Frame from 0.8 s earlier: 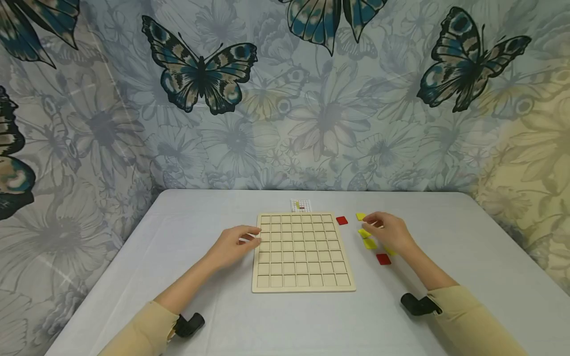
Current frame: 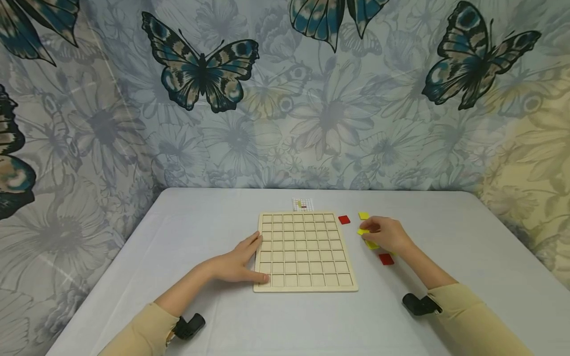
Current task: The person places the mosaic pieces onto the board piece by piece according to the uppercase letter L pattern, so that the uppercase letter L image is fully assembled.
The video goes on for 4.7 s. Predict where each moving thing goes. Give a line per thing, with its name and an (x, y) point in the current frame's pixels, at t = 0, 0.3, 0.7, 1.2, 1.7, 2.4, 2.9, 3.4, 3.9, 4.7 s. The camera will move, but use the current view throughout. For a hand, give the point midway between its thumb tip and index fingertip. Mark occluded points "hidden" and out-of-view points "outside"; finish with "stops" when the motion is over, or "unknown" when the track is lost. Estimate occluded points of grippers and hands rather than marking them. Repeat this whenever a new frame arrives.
yellow square tile: (363, 232) (361, 232) (362, 231) (360, 230) (342, 225) (312, 226) (296, 227) (290, 226) stops
right hand: (370, 233) (369, 232) (371, 233) (369, 231) (351, 226) (320, 228) (305, 229) (298, 228) stops

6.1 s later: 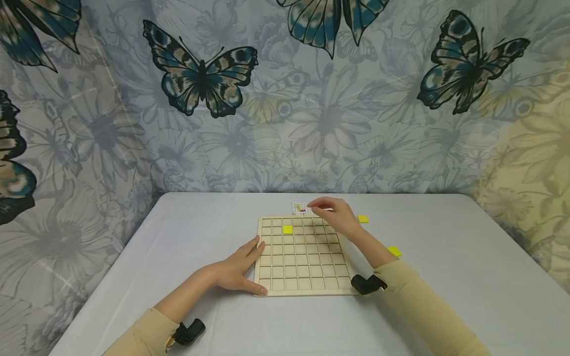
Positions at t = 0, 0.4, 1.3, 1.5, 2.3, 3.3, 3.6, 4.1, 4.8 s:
yellow square tile: (362, 219) (362, 219) (362, 219) (362, 219) (361, 219) (358, 221) (357, 221) (346, 221) (327, 225)
right hand: (318, 207) (341, 202) (367, 213) (369, 215) (368, 219) (367, 221) (367, 221) (356, 220) (335, 227)

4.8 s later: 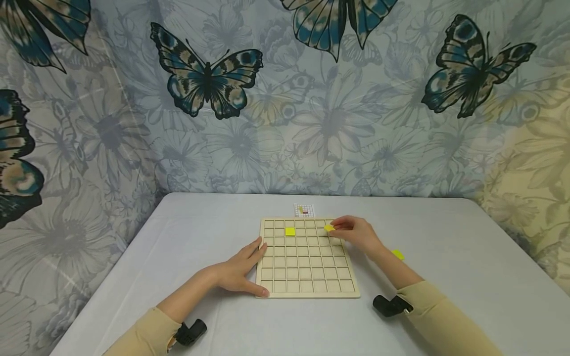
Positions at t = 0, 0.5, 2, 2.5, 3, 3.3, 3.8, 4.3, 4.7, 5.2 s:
yellow square tile: (330, 227) (314, 233) (291, 241) stops
right hand: (338, 229) (325, 237) (300, 244) (299, 243) (299, 243) (304, 239) (315, 234) (332, 234) (351, 236) (368, 240)

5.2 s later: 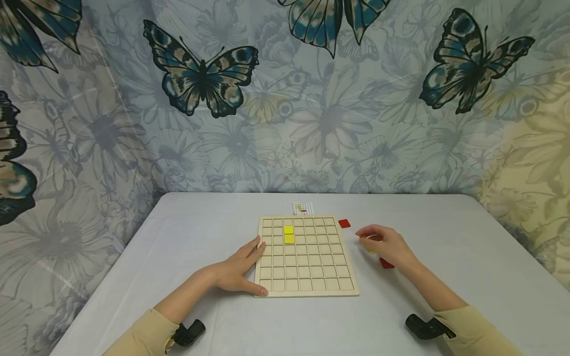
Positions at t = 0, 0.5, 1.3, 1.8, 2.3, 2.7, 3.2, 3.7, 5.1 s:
yellow square tile: (371, 249) (371, 249) (369, 246) (361, 248) (361, 248) (361, 249) (360, 248) (351, 244) (311, 247)
right hand: (366, 238) (376, 241) (374, 248) (366, 248) (369, 251) (369, 250) (368, 248) (358, 244) (319, 248)

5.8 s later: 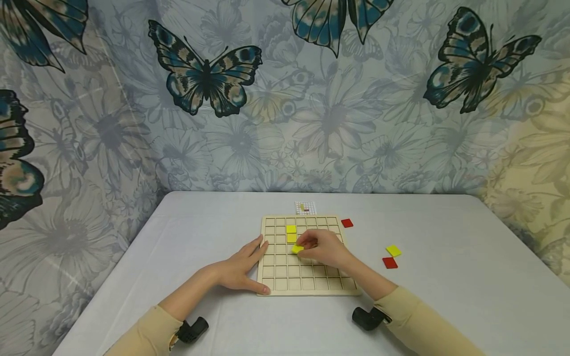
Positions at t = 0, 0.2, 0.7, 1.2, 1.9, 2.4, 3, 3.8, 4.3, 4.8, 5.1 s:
right hand: (306, 251) (303, 252) (301, 252) (300, 251) (303, 249) (326, 243) (355, 242) (389, 244) (396, 250) stops

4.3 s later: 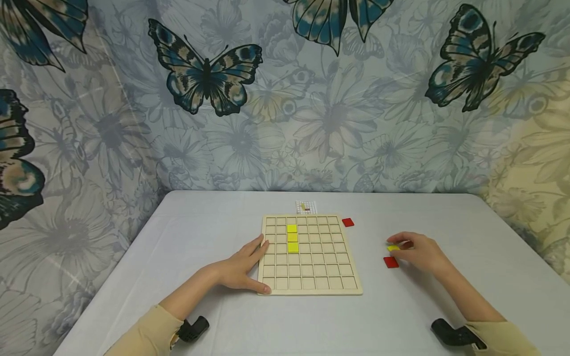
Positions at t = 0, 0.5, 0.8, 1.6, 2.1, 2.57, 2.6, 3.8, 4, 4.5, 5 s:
yellow square tile: (393, 248) (389, 248) (389, 248) (386, 247) (370, 245) (348, 247) (346, 247) (307, 255) (301, 256) (294, 259) (294, 259)
right hand: (398, 250) (395, 249) (396, 249) (392, 248) (376, 245) (354, 245) (352, 245) (313, 257) (308, 259) (301, 262) (301, 262)

